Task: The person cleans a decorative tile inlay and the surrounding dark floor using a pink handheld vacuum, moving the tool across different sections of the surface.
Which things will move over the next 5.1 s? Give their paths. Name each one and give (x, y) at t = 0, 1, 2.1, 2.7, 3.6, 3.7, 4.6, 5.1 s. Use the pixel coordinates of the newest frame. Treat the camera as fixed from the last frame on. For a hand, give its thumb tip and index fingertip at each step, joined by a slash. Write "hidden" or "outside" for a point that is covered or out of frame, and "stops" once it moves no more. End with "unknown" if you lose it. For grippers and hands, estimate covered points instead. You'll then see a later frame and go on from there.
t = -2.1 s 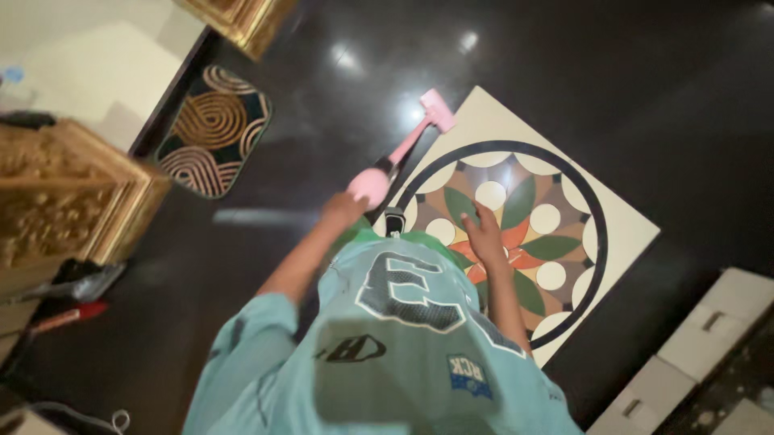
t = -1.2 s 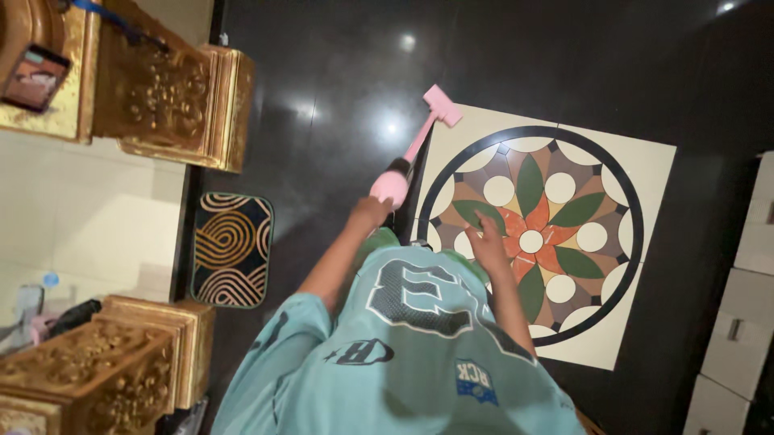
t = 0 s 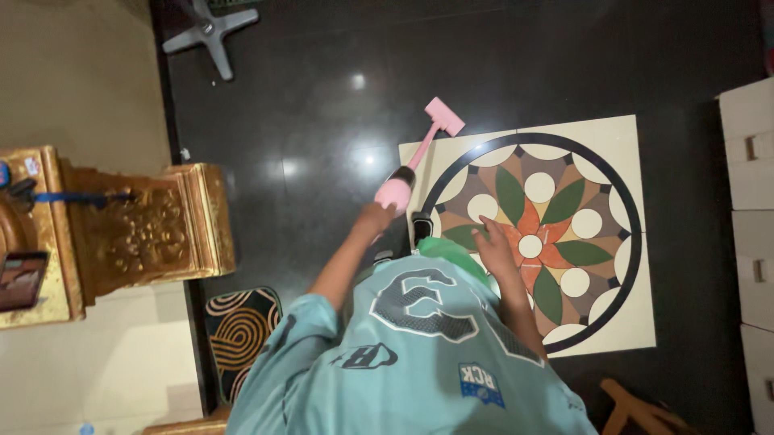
pink handheld stick vacuum: (403, 176) (410, 155) (383, 167) (379, 253) (386, 286) (387, 268) (412, 303) (436, 323)
left hand: (395, 204)/(384, 209) (408, 190)/(385, 193) (397, 200)/(382, 212) (403, 286)/(394, 296) (409, 322)/(398, 328) (413, 301)/(400, 306) (443, 326)/(427, 332) (459, 350)/(450, 354)
right hand: (475, 233)/(481, 216) (495, 205)/(499, 192) (467, 199)/(465, 182) (433, 238)/(430, 220) (457, 291)/(453, 270) (461, 291)/(456, 269) (494, 294)/(482, 275) (521, 310)/(507, 294)

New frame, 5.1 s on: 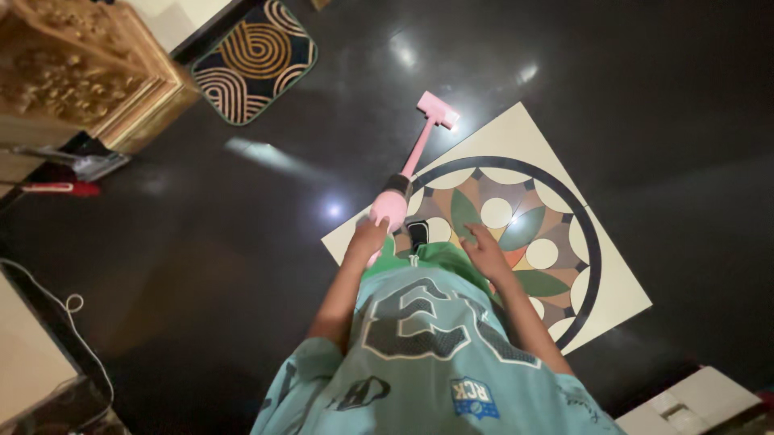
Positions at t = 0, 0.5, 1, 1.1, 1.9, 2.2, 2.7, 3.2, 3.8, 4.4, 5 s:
pink handheld stick vacuum: (398, 185) (368, 207) (340, 274) (346, 258) (348, 228) (307, 278) (290, 283) (288, 281) (292, 276) (294, 291) (297, 334)
left hand: (387, 215)/(374, 216) (350, 237)/(347, 254) (323, 313)/(329, 328) (331, 296)/(337, 309) (331, 264)/(329, 276) (290, 322)/(297, 345) (306, 317)/(316, 331) (306, 310)/(301, 316) (311, 308)/(307, 315) (312, 323)/(316, 336) (327, 364)/(336, 370)
right hand: (462, 242)/(466, 226) (427, 258)/(428, 242) (401, 268)/(402, 250) (401, 269)/(402, 250) (425, 273)/(430, 255) (409, 269)/(411, 251) (380, 266)/(378, 249) (384, 263)/(383, 246) (369, 269)/(366, 252) (359, 280)/(353, 265) (347, 282)/(338, 268)

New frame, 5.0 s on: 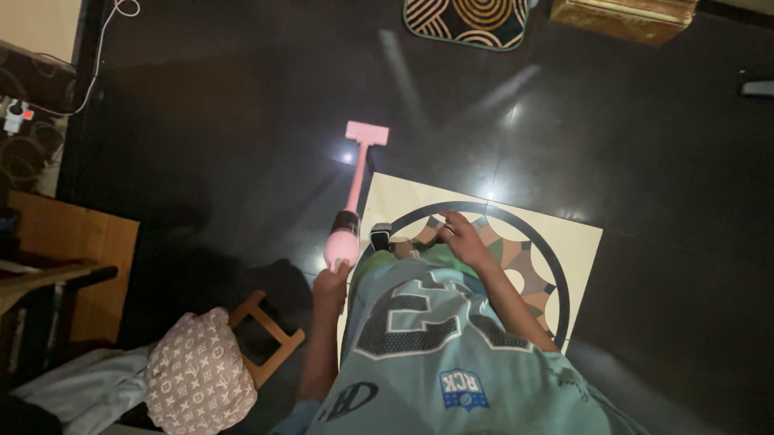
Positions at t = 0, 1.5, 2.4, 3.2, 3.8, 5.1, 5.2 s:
pink handheld stick vacuum: (346, 224) (410, 188) (441, 201) (483, 187) (573, 216) (638, 174) (645, 181)
left hand: (351, 268)/(344, 278) (400, 232)/(385, 237) (414, 234)/(399, 226) (458, 215)/(442, 186) (560, 248)/(544, 255) (511, 161)/(492, 159) (514, 156)/(496, 155)
right hand: (440, 228)/(439, 211) (478, 243)/(484, 228) (490, 257)/(498, 246) (514, 260)/(523, 252) (558, 255)/(561, 255) (615, 213)/(634, 219) (634, 222)/(636, 226)

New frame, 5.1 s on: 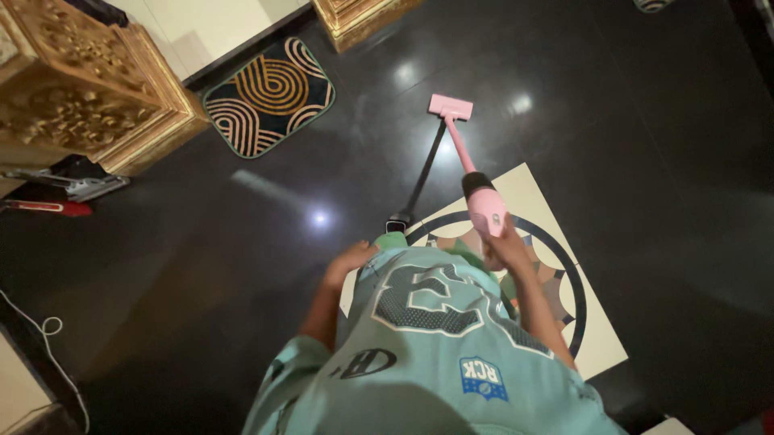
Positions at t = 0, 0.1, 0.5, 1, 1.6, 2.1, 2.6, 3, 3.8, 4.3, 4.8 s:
pink handheld stick vacuum: (476, 184) (483, 190) (511, 178) (549, 180) (539, 191) (497, 211) (464, 247) (462, 264) (456, 260) (495, 290) (461, 282)
left hand: (385, 243)/(375, 244) (384, 238)/(375, 238) (414, 217)/(411, 228) (455, 237)/(445, 237) (455, 253)/(435, 251) (444, 299)/(419, 288) (448, 304)/(418, 298) (453, 324)/(432, 317) (472, 351)/(455, 346) (474, 358)/(456, 355) (473, 375)/(457, 373)
right hand: (484, 234)/(506, 216) (499, 237)/(509, 226) (528, 219)/(532, 229) (588, 223)/(588, 225) (587, 240)/(583, 225) (549, 247)/(547, 232) (518, 276)/(512, 260) (515, 292)/(506, 275) (509, 278)/(505, 262) (556, 309)/(552, 298) (515, 301)/(508, 280)

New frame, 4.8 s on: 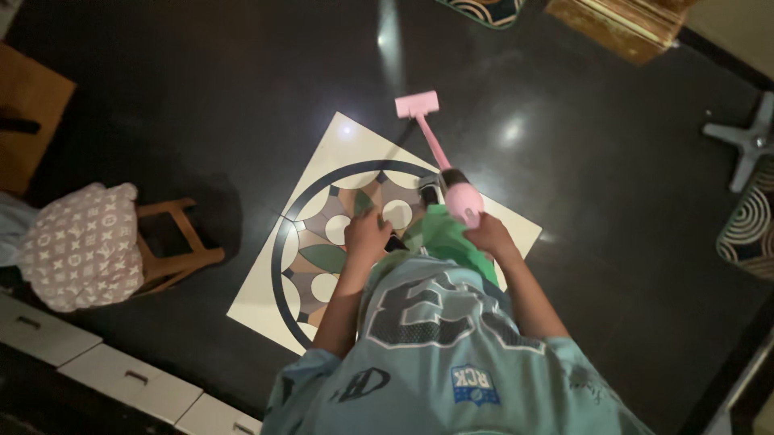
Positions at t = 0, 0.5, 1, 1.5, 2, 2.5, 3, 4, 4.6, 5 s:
pink handheld stick vacuum: (453, 179) (449, 160) (440, 155) (430, 140) (409, 112) (396, 107) (397, 107) (368, 93) (323, 79) (323, 79)
left hand: (390, 223)/(381, 211) (379, 214)/(367, 201) (375, 208)/(360, 198) (373, 201)/(360, 193) (370, 196)/(355, 192) (377, 196)/(360, 195) (380, 188)/(363, 188) (333, 166)/(317, 165) (285, 168)/(274, 168) (269, 158)/(258, 157)
right hand: (469, 233)/(478, 221) (465, 212)/(475, 191) (463, 201)/(473, 179) (464, 182)/(466, 172) (448, 150)/(448, 147) (440, 141)/(438, 134) (442, 141)/(437, 122) (410, 123)/(413, 107) (361, 111)/(371, 113) (356, 94)/(362, 97)

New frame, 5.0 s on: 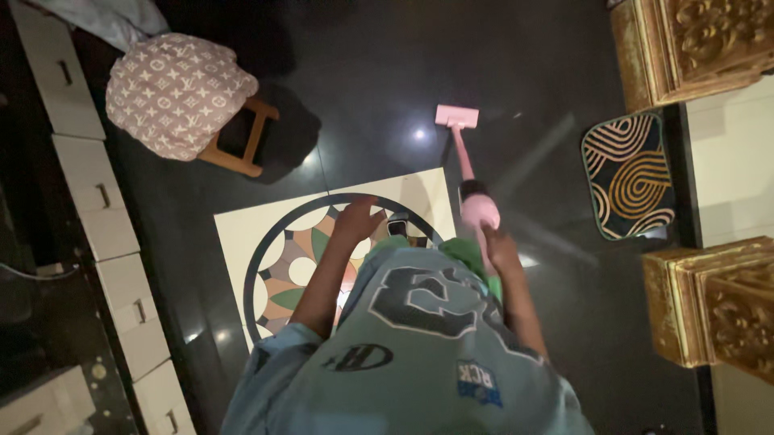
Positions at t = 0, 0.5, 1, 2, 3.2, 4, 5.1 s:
pink handheld stick vacuum: (473, 191) (474, 161) (476, 156) (484, 222) (479, 292) (443, 313) (460, 333)
left hand: (384, 214)/(376, 199) (395, 200)/(387, 185) (396, 196)/(384, 184) (400, 225)/(397, 207) (377, 283)/(379, 266) (363, 251)/(372, 237) (393, 269)/(403, 257)
right hand: (483, 228)/(483, 229) (477, 194)/(476, 209) (478, 189)/(469, 199) (487, 257)/(473, 269) (472, 328)/(456, 335) (424, 347)/(407, 343) (437, 346)/(422, 341)

